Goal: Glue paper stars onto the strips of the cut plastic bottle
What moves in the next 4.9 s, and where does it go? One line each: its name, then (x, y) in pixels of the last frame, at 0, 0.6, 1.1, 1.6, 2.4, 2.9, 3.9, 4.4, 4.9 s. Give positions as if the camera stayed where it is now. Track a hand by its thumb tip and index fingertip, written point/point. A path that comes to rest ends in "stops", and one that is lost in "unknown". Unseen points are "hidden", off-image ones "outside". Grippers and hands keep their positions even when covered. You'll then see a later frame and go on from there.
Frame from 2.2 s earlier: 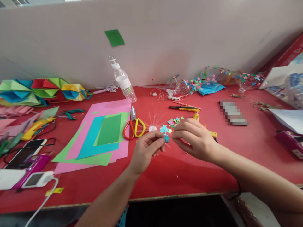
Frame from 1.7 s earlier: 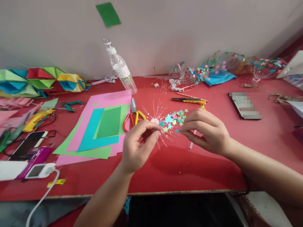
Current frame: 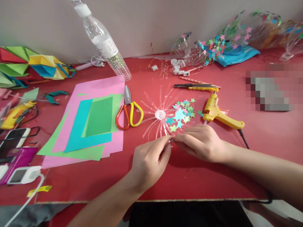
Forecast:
blue paper star: (171, 140) (170, 139) (169, 139) (168, 137) (151, 111) (147, 100) (141, 99) (143, 117) (144, 113)
left hand: (167, 145)/(173, 137) (167, 141)/(172, 137) (168, 141)/(172, 138) (168, 139)/(169, 139) (154, 122)/(151, 125) (155, 111)/(149, 115) (148, 117)/(145, 120) (144, 113)/(144, 118) (140, 112)/(144, 117)
right hand: (179, 141)/(177, 141) (177, 140)/(175, 139) (176, 138)/(174, 137) (178, 139)/(173, 137) (193, 115)/(187, 117) (182, 112)/(178, 106) (179, 99)/(174, 94) stops

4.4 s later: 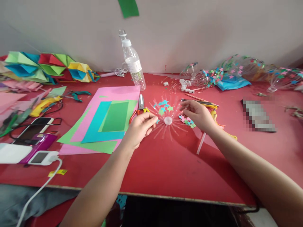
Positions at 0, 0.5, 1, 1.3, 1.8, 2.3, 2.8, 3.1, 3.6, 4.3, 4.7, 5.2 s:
blue paper star: (158, 120) (158, 118) hidden hidden hidden (158, 126) (158, 127) (157, 119) (156, 117) (153, 110) stops
left hand: (159, 118)/(157, 122) (156, 116)/(158, 121) (160, 119)/(165, 110) (160, 120)/(165, 116) (158, 119)/(162, 116) (157, 116)/(161, 115) (158, 118)/(156, 118) (154, 118)/(154, 114) (145, 112)/(147, 111) (145, 112)/(147, 111) (149, 116)/(150, 121) (150, 117)/(152, 125)
right hand: (184, 112)/(181, 107) (185, 112)/(181, 106) (186, 112)/(181, 106) (187, 113)/(181, 107) (187, 113)/(181, 108) (184, 114)/(180, 108) (185, 113)/(180, 112) (185, 113)/(180, 112) (185, 114)/(180, 112) (187, 110)/(183, 109) (192, 117)/(191, 119) (188, 119)/(189, 122)

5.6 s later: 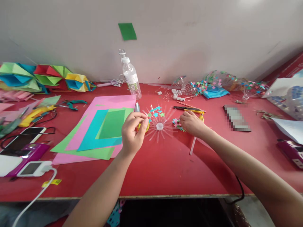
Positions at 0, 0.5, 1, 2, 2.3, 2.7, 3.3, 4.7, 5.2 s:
yellow hot glue gun: (202, 120) (202, 120) (202, 120) (202, 120) (201, 128) (201, 131) (200, 139) (199, 141) (199, 141)
pink paper star: hidden hidden (172, 133) (178, 135) (168, 120) (163, 122) (166, 126) stops
left hand: (146, 120)/(148, 127) (147, 122)/(150, 125) (173, 133)/(172, 141) (175, 134)/(175, 139) (164, 120)/(163, 126) (161, 122)/(162, 125) (165, 125)/(165, 128) (166, 126)/(167, 130) (166, 126)/(167, 130)
right hand: (180, 123)/(182, 126) (185, 117)/(185, 120) (176, 134)/(171, 134) (186, 129)/(186, 131) (206, 130)/(203, 127) unknown

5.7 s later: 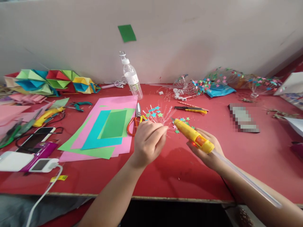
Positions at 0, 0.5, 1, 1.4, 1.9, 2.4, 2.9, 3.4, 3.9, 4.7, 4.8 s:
yellow hot glue gun: (195, 137) (201, 121) (199, 126) stops
pink paper star: (168, 128) (149, 112) (175, 112) (184, 124) (162, 130) (152, 118) (153, 123) stops
left hand: (163, 131)/(169, 129) (148, 114)/(150, 116) (171, 113)/(173, 118) (182, 125)/(184, 129) (161, 128)/(162, 134) (150, 123)/(150, 116) (150, 123)/(152, 119) (151, 125)/(154, 122) (151, 126)/(154, 123) stops
right hand: (187, 141)/(194, 144) (208, 130)/(204, 126) (204, 129)/(202, 124) (192, 130)/(189, 126) (170, 134)/(165, 133) (158, 117)/(156, 118) (156, 124)/(154, 122) (156, 123)/(154, 122) (157, 126)/(154, 125) (158, 123)/(157, 122) (158, 122)/(157, 122)

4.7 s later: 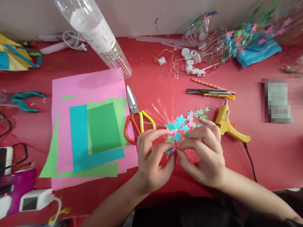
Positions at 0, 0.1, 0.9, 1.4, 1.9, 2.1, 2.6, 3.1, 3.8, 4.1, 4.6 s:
clear plastic bottle cut into strips: (172, 132) (172, 131) (172, 129) (172, 130) (173, 130) (172, 131) (171, 132) (171, 135) stops
pink paper star: (174, 150) (174, 150) (172, 139) (172, 138) (170, 139) (170, 141) (167, 137) (169, 138) (169, 149) (169, 147) (172, 149)
left hand: (171, 148)/(175, 148) (171, 150)/(175, 149) (167, 143)/(170, 145) (168, 137)/(168, 140) (170, 137)/(168, 142) (171, 139)/(169, 144) (168, 134)/(166, 134) (168, 134)/(168, 138) (168, 143)/(170, 143) stops
right hand: (181, 147)/(180, 151) (181, 147)/(180, 150) (183, 144)/(181, 144) (186, 142)/(183, 144) (192, 149)/(188, 151) (192, 149)/(189, 151) (186, 148)/(183, 149) (190, 147)/(185, 150) (171, 162)/(170, 156) (170, 153)/(172, 150) (171, 152)/(173, 147)

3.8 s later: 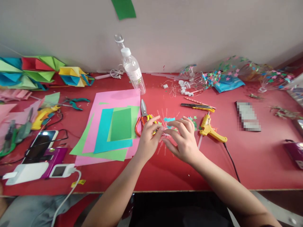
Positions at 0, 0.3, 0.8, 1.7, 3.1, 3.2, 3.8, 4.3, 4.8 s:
clear plastic bottle cut into strips: (167, 130) (166, 130) (167, 130) (166, 131) (166, 131) (166, 131) (168, 123) (173, 130) (170, 129)
pink paper star: (164, 131) (164, 130) (166, 132) (164, 132) (163, 131) (162, 132) (174, 115) (172, 130) (170, 129)
left hand: (164, 127)/(166, 130) (163, 128)/(165, 131) (164, 128)/(166, 130) (161, 127)/(163, 129) (135, 129)/(139, 129) (138, 130)/(140, 131) (159, 131)/(160, 129) (167, 128)/(169, 129) (167, 128)/(168, 126)
right hand: (165, 138)/(164, 133) (165, 135)/(166, 132) (166, 134)/(167, 130) (168, 136)/(169, 131) (169, 136)/(173, 132) (169, 133)/(171, 133) (182, 125)/(179, 128) (191, 137)/(189, 137) (183, 131)/(180, 129)

